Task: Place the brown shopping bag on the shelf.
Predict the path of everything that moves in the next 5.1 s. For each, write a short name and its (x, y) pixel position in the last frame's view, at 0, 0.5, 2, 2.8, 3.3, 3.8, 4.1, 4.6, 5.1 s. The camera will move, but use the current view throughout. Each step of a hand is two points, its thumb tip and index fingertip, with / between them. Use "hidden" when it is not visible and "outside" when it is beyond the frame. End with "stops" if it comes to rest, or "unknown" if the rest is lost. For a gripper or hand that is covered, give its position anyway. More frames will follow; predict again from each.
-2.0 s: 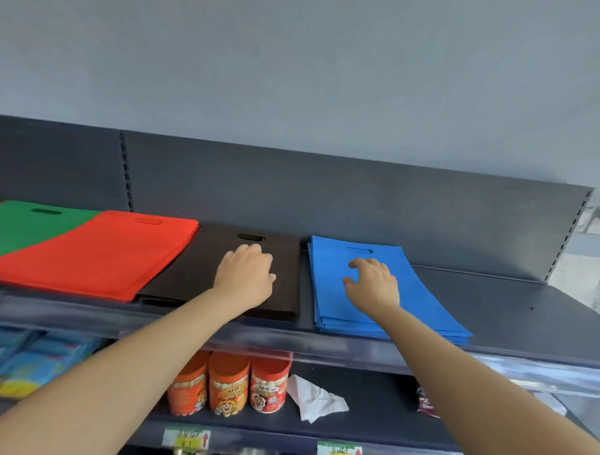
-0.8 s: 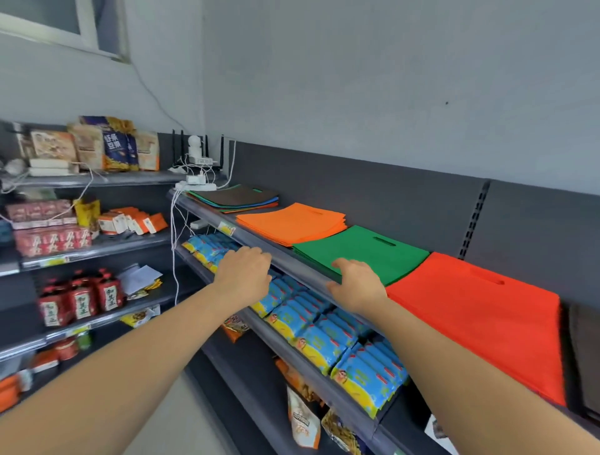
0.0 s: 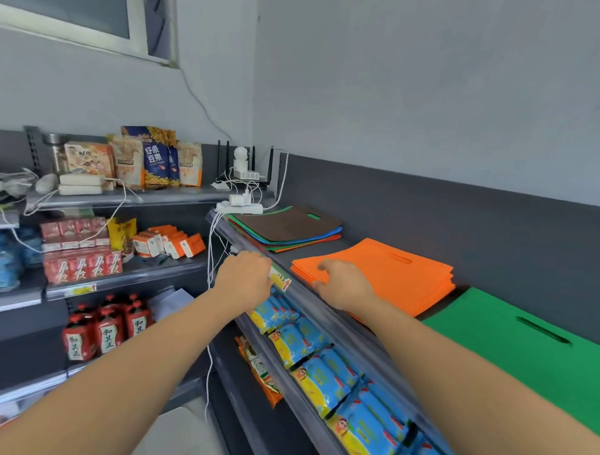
brown shopping bag: (286, 223) (286, 223) (292, 224) (328, 236) (410, 276) outside outside hidden hidden
left hand: (271, 274)/(264, 268) (249, 240)/(245, 236) (251, 221)/(252, 221) (278, 223)/(281, 224) (342, 245)/(349, 238) (498, 330)/(503, 314) outside unknown
right hand: (314, 279)/(320, 262) (270, 239)/(279, 235) (309, 241)/(304, 241) (356, 259)/(358, 255) (464, 329)/(495, 307) outside unknown

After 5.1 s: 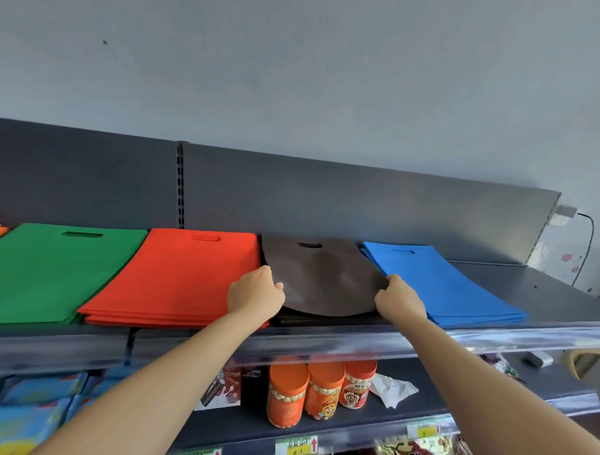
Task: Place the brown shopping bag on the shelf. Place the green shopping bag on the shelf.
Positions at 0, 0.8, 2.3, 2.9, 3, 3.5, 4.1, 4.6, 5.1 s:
brown shopping bag: (323, 276) (310, 270) stops
left hand: (274, 279)/(267, 277) (256, 294)/(243, 280) unknown
right hand: (387, 297)/(387, 285) (343, 288)/(339, 277) outside outside outside outside outside outside outside

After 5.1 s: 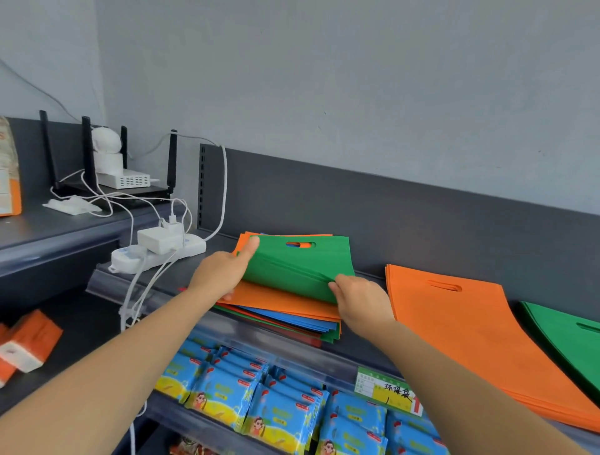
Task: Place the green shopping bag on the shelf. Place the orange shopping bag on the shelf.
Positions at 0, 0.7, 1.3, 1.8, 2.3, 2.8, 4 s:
green shopping bag: (298, 265) (309, 283) (395, 263) (546, 310) outside outside (594, 356)
left hand: (255, 236)/(240, 269) (252, 277)/(265, 274) (340, 268)/(348, 232) (512, 328)/(518, 286) outside outside/(585, 326) (503, 377)/(466, 369)
right hand: (331, 280)/(344, 296) (373, 303)/(373, 304) (493, 329)/(475, 317) outside outside outside (594, 399)/(575, 370)

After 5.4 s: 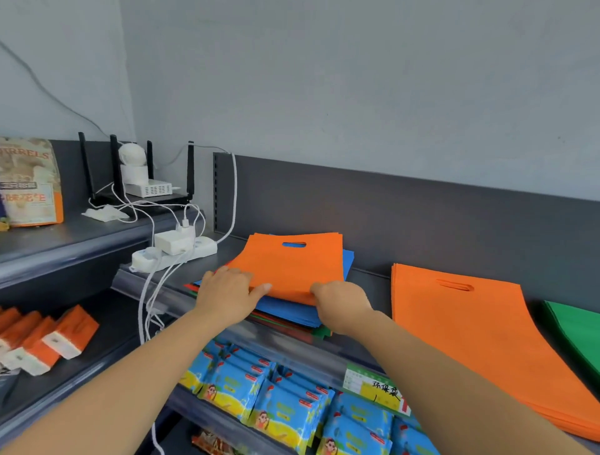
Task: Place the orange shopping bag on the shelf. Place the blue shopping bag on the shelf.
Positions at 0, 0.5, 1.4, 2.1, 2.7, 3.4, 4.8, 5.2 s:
orange shopping bag: (291, 265) (292, 261) (326, 267) (480, 327) (457, 326) stops
blue shopping bag: (291, 311) (291, 311) (291, 311) (291, 311) (291, 311) (291, 311) (294, 268) (305, 267)
left hand: (267, 283)/(244, 293) (252, 233)/(244, 264) (281, 256)/(293, 261) (413, 304)/(412, 307) (401, 306)/(389, 300) (270, 294)/(261, 283) (270, 276)/(243, 285) (263, 243)/(250, 268)
right hand: (329, 298)/(325, 301) (350, 270)/(349, 293) (400, 282)/(401, 270) (592, 362)/(584, 351) (541, 343)/(541, 338) (296, 317)/(302, 309) (316, 294)/(327, 304) (352, 281)/(358, 286)

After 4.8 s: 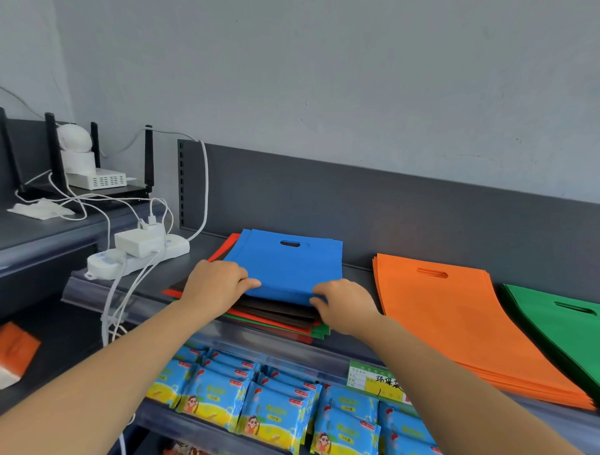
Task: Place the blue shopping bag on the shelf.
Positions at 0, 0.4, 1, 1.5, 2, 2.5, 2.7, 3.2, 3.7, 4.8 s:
blue shopping bag: (286, 266) (296, 265) (325, 271) (502, 293) outside outside outside outside outside outside
left hand: (261, 276)/(231, 289) (253, 242)/(234, 269) (266, 269)/(285, 260) (472, 309)/(483, 260) outside outside outside outside outside outside
right hand: (310, 292)/(321, 303) (345, 278)/(348, 281) (382, 284)/(386, 271) outside outside outside outside unknown

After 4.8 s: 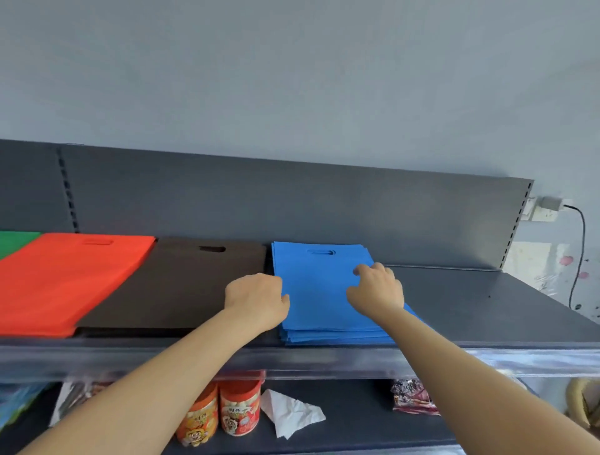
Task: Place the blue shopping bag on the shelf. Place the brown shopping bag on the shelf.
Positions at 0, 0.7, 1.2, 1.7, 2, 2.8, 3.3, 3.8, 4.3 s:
left hand: (284, 288)/(271, 299) outside outside outside outside outside outside outside outside
right hand: (356, 286)/(357, 272) (72, 310)/(79, 287) outside outside outside outside outside outside outside

